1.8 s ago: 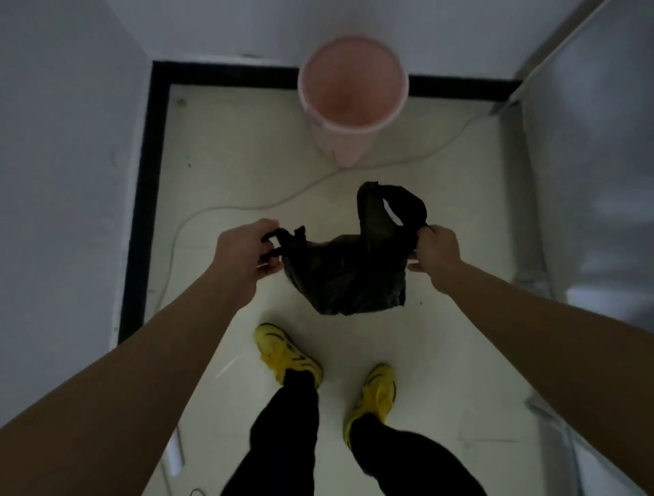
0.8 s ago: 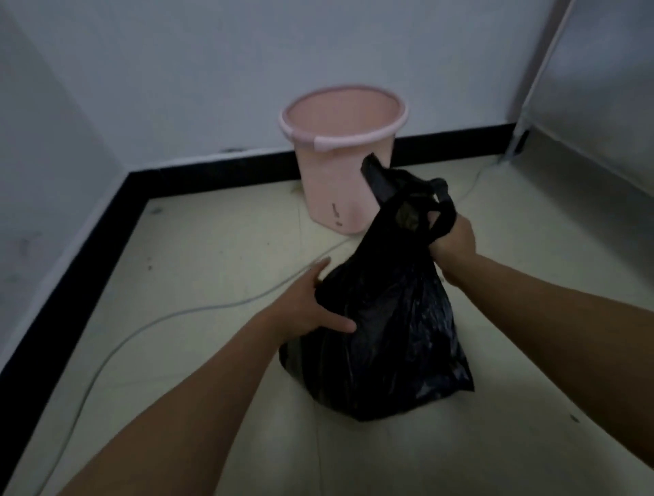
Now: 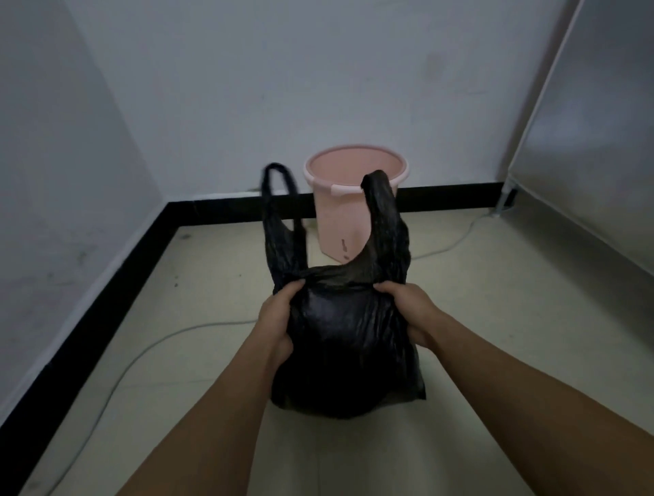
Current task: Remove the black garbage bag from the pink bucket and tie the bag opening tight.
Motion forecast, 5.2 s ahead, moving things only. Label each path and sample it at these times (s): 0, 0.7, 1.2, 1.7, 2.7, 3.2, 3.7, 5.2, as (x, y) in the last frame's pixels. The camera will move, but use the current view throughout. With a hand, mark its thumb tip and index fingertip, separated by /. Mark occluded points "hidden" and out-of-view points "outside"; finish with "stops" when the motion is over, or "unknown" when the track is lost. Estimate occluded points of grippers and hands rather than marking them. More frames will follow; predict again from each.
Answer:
black garbage bag: (344, 341) (347, 363) (342, 370) (354, 378) (354, 381) (352, 374) stops
left hand: (310, 284)/(316, 286) (303, 304)/(307, 306) (306, 307)/(316, 313) (326, 296)/(324, 317) (340, 336)/(341, 342) (332, 301)/(337, 315) (318, 307)/(328, 307) (311, 296)/(311, 306)
right hand: (370, 291)/(368, 294) (349, 291)/(347, 299) (342, 282)/(336, 286) (381, 285)/(378, 303) (359, 278)/(347, 293) (356, 293)/(363, 293) (381, 274)/(359, 291) (381, 272)/(368, 281)

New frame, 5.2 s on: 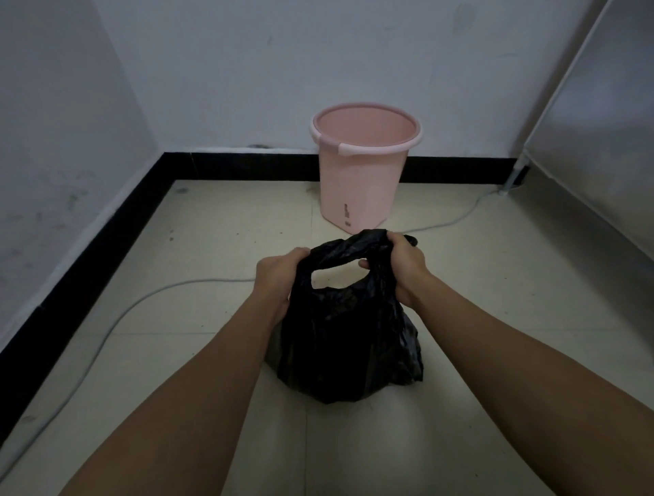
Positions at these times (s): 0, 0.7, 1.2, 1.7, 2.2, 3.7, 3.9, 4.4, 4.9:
black garbage bag: (344, 339) (340, 334) (341, 336) (332, 324) (356, 322) (351, 330) (349, 339) (347, 342) (321, 332)
left hand: (312, 255)/(311, 266) (242, 297)/(247, 298) (297, 316)/(297, 277) (302, 291)/(301, 295) (316, 275)/(314, 279) (299, 265)/(304, 247) (296, 242)/(298, 226) (300, 282)/(298, 285) (278, 254)/(308, 258)
right hand: (385, 237)/(371, 246) (450, 268)/(445, 269) (392, 261)/(406, 285) (393, 265)/(385, 274) (360, 239)/(359, 257) (360, 276)/(362, 287) (321, 302)/(339, 310) (343, 272)/(348, 289) (352, 248)/(342, 269)

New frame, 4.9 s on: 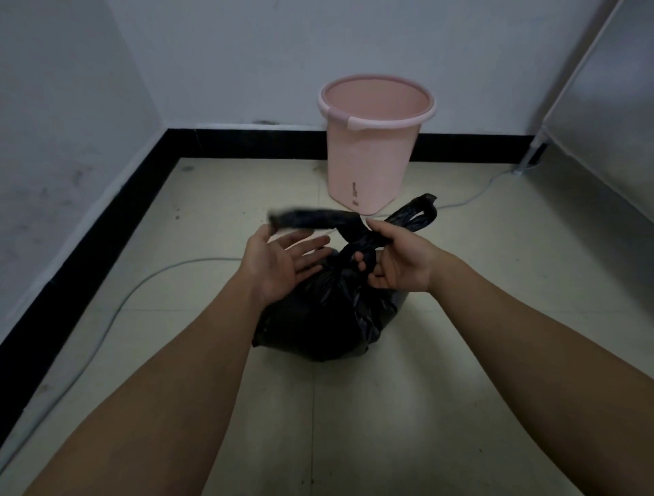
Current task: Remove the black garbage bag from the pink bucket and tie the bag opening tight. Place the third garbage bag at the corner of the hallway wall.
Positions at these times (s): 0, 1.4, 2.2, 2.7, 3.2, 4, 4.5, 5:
black garbage bag: (330, 309) (350, 337) (353, 332) (352, 323) (343, 308) outside hidden hidden
left hand: (287, 231)/(316, 235) (332, 282)/(334, 286) (342, 278)/(345, 270) (291, 279)/(293, 274) (290, 350)/(290, 350) unknown
right hand: (363, 225)/(352, 246) (354, 278)/(355, 276) (388, 257)/(380, 266) (406, 250)/(403, 249) (389, 280)/(389, 277) outside unknown

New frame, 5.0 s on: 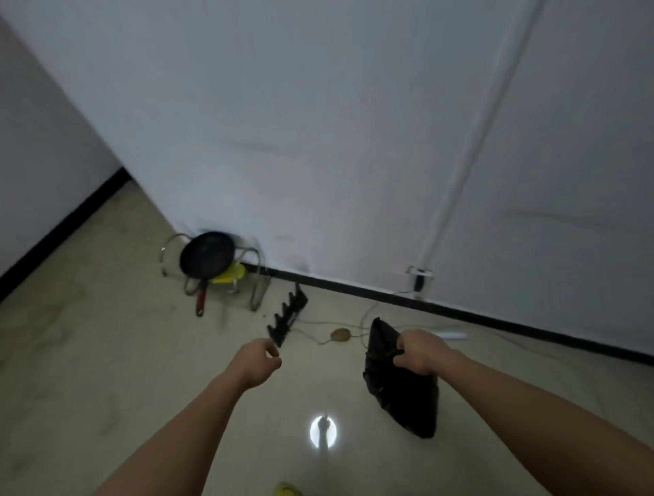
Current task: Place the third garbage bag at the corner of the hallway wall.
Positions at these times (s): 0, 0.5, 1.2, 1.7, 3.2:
black garbage bag: (401, 384) (118, 341) (1, 254) outside (34, 127)
left hand: (278, 360)/(276, 360) (11, 385)/(14, 388) outside outside (10, 128)/(9, 128)
right hand: (393, 361)/(403, 360) (143, 298)/(156, 296) outside outside (44, 119)/(46, 121)

